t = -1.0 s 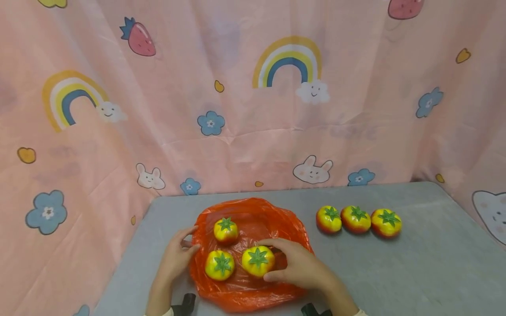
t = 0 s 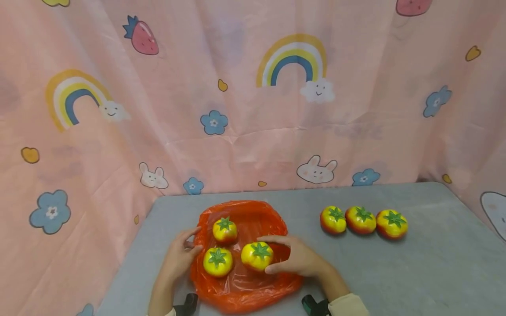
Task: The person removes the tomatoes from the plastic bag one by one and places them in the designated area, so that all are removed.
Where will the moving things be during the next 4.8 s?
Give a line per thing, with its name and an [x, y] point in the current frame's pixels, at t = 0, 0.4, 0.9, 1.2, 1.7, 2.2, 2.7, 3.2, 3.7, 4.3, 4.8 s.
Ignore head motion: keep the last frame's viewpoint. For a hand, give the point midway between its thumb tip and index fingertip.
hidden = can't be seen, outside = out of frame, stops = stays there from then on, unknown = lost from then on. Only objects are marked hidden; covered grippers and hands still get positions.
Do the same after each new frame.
yellow-red tomato: [257, 256] [265, 255] [287, 253] [292, 255] [300, 255] [311, 255] [315, 259] [322, 251] [331, 247] [336, 248] [336, 246]
right hand: [269, 250] [275, 249] [296, 248] [302, 252] [309, 251] [318, 251] [322, 256] [328, 249] [339, 245] [343, 246] [343, 244]

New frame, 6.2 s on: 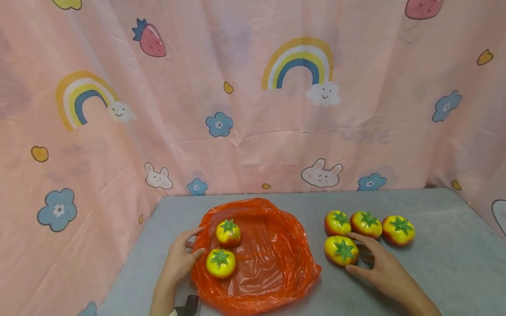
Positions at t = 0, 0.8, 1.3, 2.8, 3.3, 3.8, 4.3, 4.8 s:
yellow-red tomato: [229, 233] [229, 233] [229, 233] [235, 236] [238, 236] [250, 236] [268, 250] [290, 265]
right hand: [350, 249] [284, 223] [240, 226] [240, 234] [244, 234] [256, 234] [273, 249] [294, 263]

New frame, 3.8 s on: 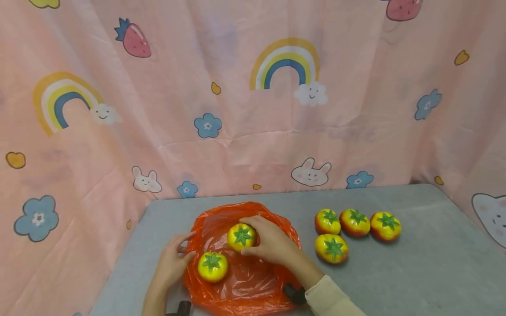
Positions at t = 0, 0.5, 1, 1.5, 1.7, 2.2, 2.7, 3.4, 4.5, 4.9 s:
yellow-red tomato: [241, 237] [259, 251] [281, 265] [296, 259] [299, 258] [306, 254] [314, 250] [332, 244] [366, 237] [369, 242]
right hand: [247, 235] [265, 249] [285, 262] [299, 257] [302, 254] [310, 249] [318, 247] [337, 239] [373, 232] [377, 237]

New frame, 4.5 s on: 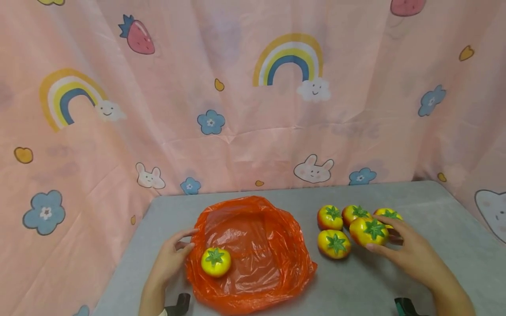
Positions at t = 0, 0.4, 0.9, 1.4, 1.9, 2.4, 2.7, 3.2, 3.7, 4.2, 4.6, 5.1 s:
yellow-red tomato: [368, 233] [372, 237] [368, 243] stops
right hand: [376, 228] [380, 233] [374, 239] [373, 239] [373, 238] [374, 238] [377, 235] [373, 232] [319, 233] [271, 236] [240, 249] [225, 259]

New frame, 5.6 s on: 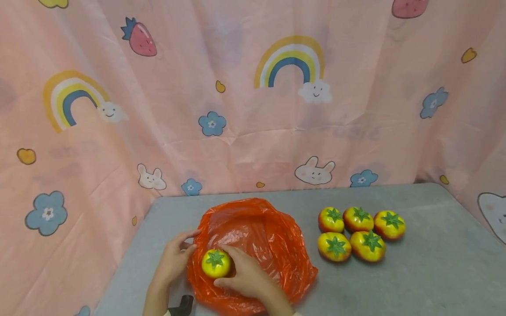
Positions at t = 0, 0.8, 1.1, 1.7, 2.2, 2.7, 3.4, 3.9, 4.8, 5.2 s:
yellow-red tomato: [216, 263] [216, 268] [218, 267] [239, 253] [240, 254] [241, 252] [260, 249] [276, 250] [300, 257] [310, 257]
right hand: [224, 261] [224, 268] [224, 266] [245, 250] [246, 251] [248, 251] [267, 247] [283, 248] [306, 254] [316, 256]

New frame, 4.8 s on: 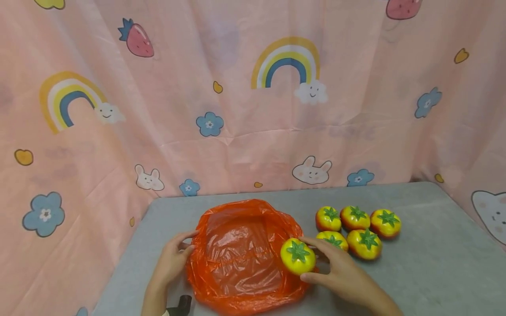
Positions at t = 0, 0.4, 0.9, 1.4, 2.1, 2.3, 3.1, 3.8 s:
yellow-red tomato: [298, 256] [308, 255] [327, 248] [348, 238] [383, 233] [390, 234] [401, 248] [399, 249]
right hand: [304, 253] [313, 254] [333, 246] [355, 236] [391, 230] [397, 230] [407, 244] [404, 247]

